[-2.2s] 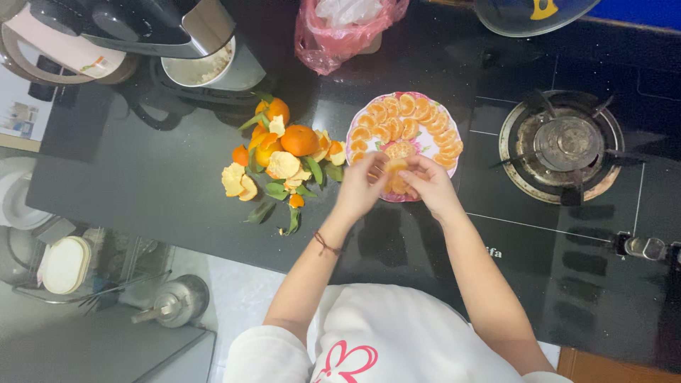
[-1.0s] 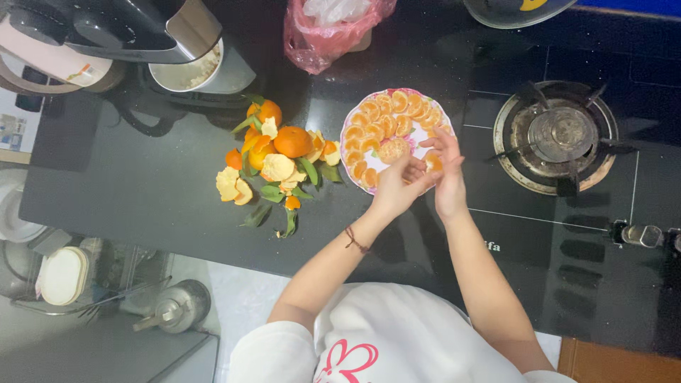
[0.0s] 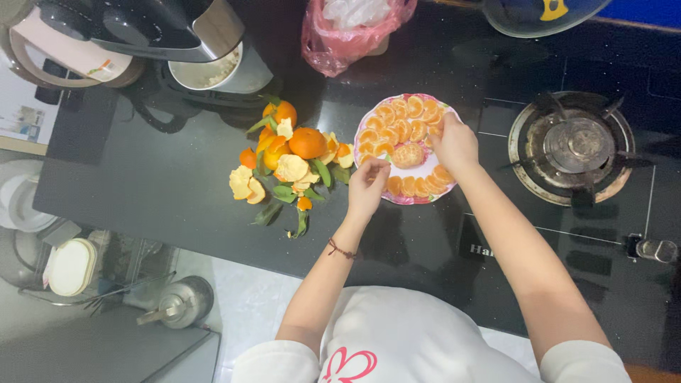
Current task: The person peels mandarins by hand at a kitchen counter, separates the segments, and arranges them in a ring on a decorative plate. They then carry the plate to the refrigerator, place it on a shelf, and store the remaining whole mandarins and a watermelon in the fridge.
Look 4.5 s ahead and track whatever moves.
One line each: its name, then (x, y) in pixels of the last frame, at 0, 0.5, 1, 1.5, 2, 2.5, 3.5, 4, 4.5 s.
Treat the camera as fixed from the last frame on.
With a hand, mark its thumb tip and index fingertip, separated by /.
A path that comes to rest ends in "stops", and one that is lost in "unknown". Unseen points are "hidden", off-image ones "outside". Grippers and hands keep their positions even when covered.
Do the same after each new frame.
peeled mandarin: (408, 155) (408, 155) (403, 157) (475, 162) (517, 195) (496, 198) (497, 195) (501, 193) (471, 196)
left hand: (387, 169)/(387, 166) (377, 172)/(377, 169) (370, 181)/(370, 178) (386, 199)/(387, 193) (388, 166)/(385, 158) (417, 168)/(410, 145) (384, 155)/(378, 147) (393, 161)/(383, 153) (423, 181)/(424, 161)
right hand: (431, 136)/(442, 126) (426, 126)/(434, 120) (407, 168)/(406, 142) (499, 163)/(484, 149) (542, 196)/(519, 183) (513, 201)/(503, 183) (512, 195)/(507, 178) (519, 192)/(514, 177) (483, 192)/(473, 171)

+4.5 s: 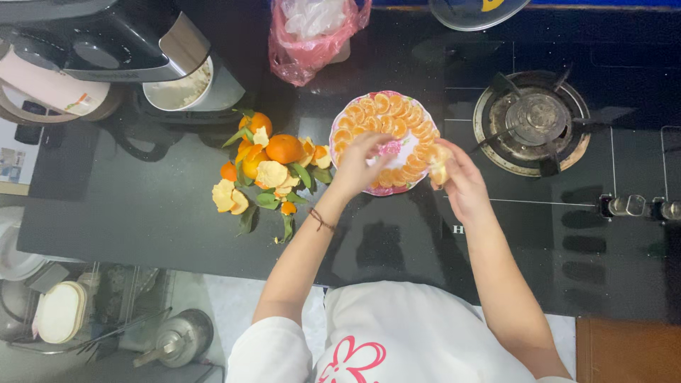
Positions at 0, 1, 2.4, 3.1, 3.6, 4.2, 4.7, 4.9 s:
peeled mandarin: (439, 165) (459, 160) (457, 162) (454, 166) (456, 166) (432, 150) (436, 151) (438, 153)
left hand: (393, 158)/(391, 139) (372, 144)/(362, 139) (356, 141)/(352, 140) (363, 151)/(352, 145) (349, 139)/(346, 140) (359, 142)/(349, 140) (364, 131)/(361, 126) (371, 130)/(372, 115)
right hand: (448, 158)/(438, 143) (472, 152)/(468, 147) (470, 154)/(463, 148) (467, 158)/(461, 152) (469, 158)/(462, 151) (438, 138)/(433, 134) (444, 139)/(437, 136) (448, 143)/(441, 140)

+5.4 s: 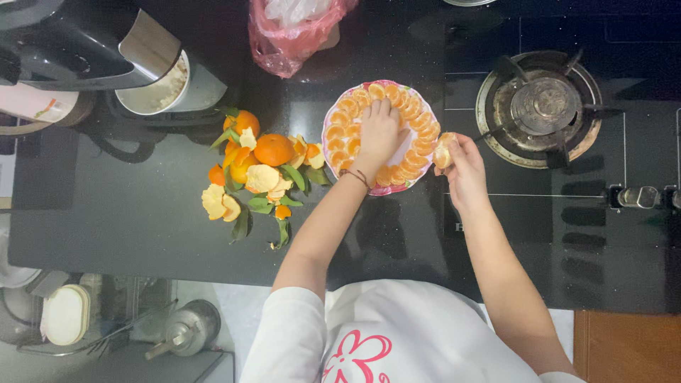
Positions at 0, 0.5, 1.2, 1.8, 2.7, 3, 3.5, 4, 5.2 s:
peeled mandarin: (444, 152) (443, 152) (447, 152) (446, 152) (422, 160) (422, 166) (462, 162) (462, 163) (430, 168)
left hand: (406, 130)/(396, 112) (399, 132)/(395, 120) (399, 127)/(396, 112) (386, 122)/(381, 101) (422, 160)/(415, 157) (411, 156)/(416, 153) (382, 154)/(392, 143) (390, 156)/(387, 153) (411, 167)/(410, 161)
right hand: (454, 140)/(447, 136) (456, 142)/(447, 136) (459, 142)/(451, 137) (458, 141)/(450, 137) (410, 175)/(425, 147) (410, 174)/(427, 154) (463, 159)/(466, 145) (463, 160)/(466, 148) (419, 181)/(429, 150)

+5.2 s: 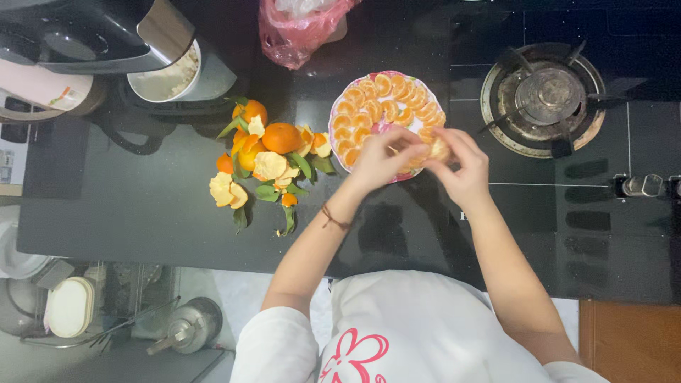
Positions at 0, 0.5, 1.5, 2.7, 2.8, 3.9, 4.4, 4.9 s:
peeled mandarin: (437, 150) (429, 165) (480, 141) (423, 155) (421, 157) (463, 146) (424, 139) hidden
left hand: (418, 149)/(417, 144) (419, 169)/(420, 161) (403, 127)/(398, 120) (419, 173)/(414, 157) (418, 174)/(413, 161) (370, 113)/(369, 103) (420, 143)/(416, 133) (410, 123)/(405, 121)
right hand: (427, 163)/(437, 132) (425, 168)/(430, 166) (497, 138)/(479, 135) (427, 161)/(419, 162) (425, 164)/(420, 166) (471, 149)/(467, 141) (429, 145)/(427, 138) (462, 144)/(457, 139)

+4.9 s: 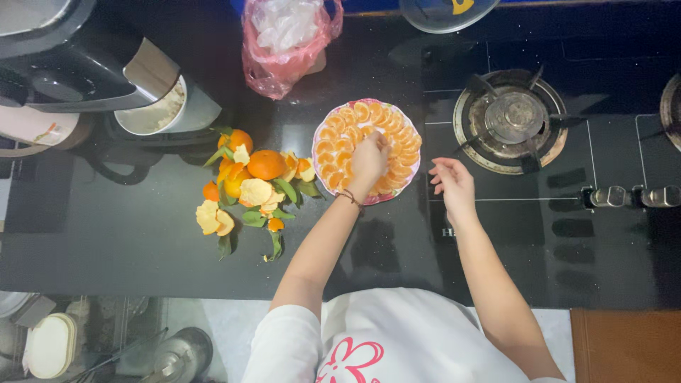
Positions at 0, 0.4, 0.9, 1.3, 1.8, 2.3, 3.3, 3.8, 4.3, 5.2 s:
floral plate of mandarin segments: (367, 151) (367, 151) (367, 151) (372, 150) (314, 199) outside outside outside outside outside
left hand: (390, 147)/(385, 145) (392, 153)/(386, 147) (306, 130)/(299, 121) (319, 140)/(321, 138) (257, 255)/(255, 235) outside outside outside outside outside
right hand: (438, 165)/(433, 160) (433, 165)/(427, 162) (415, 170)/(416, 158) (413, 170)/(418, 153) (388, 175)/(376, 159) (185, 362)/(171, 360) outside outside outside outside

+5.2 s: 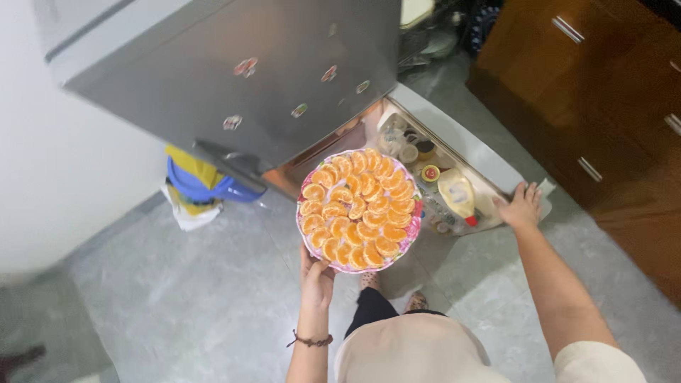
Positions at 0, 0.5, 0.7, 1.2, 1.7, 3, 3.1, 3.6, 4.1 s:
floral plate of mandarin segments: (359, 211) (395, 188) (397, 181) (373, 178) (346, 155) (289, 121) (289, 121) (289, 121) hidden
gray lower refrigerator door: (458, 160) (410, 112) stops
left hand: (327, 260)/(313, 231) (346, 221)/(343, 192) (354, 214)/(350, 188) (340, 193)/(339, 175) (323, 181)/(317, 165) (297, 127)/(298, 124) (298, 127)/(299, 125) (323, 130)/(316, 119) (413, 190)/(417, 188)
right hand: (487, 191)/(525, 171) (462, 185)/(445, 183) (459, 174)/(445, 170) (414, 179)/(409, 176) (382, 147)/(376, 138) (371, 140)/(363, 134) (379, 143)/(371, 135) (381, 151)/(375, 140) (450, 155)/(449, 143)

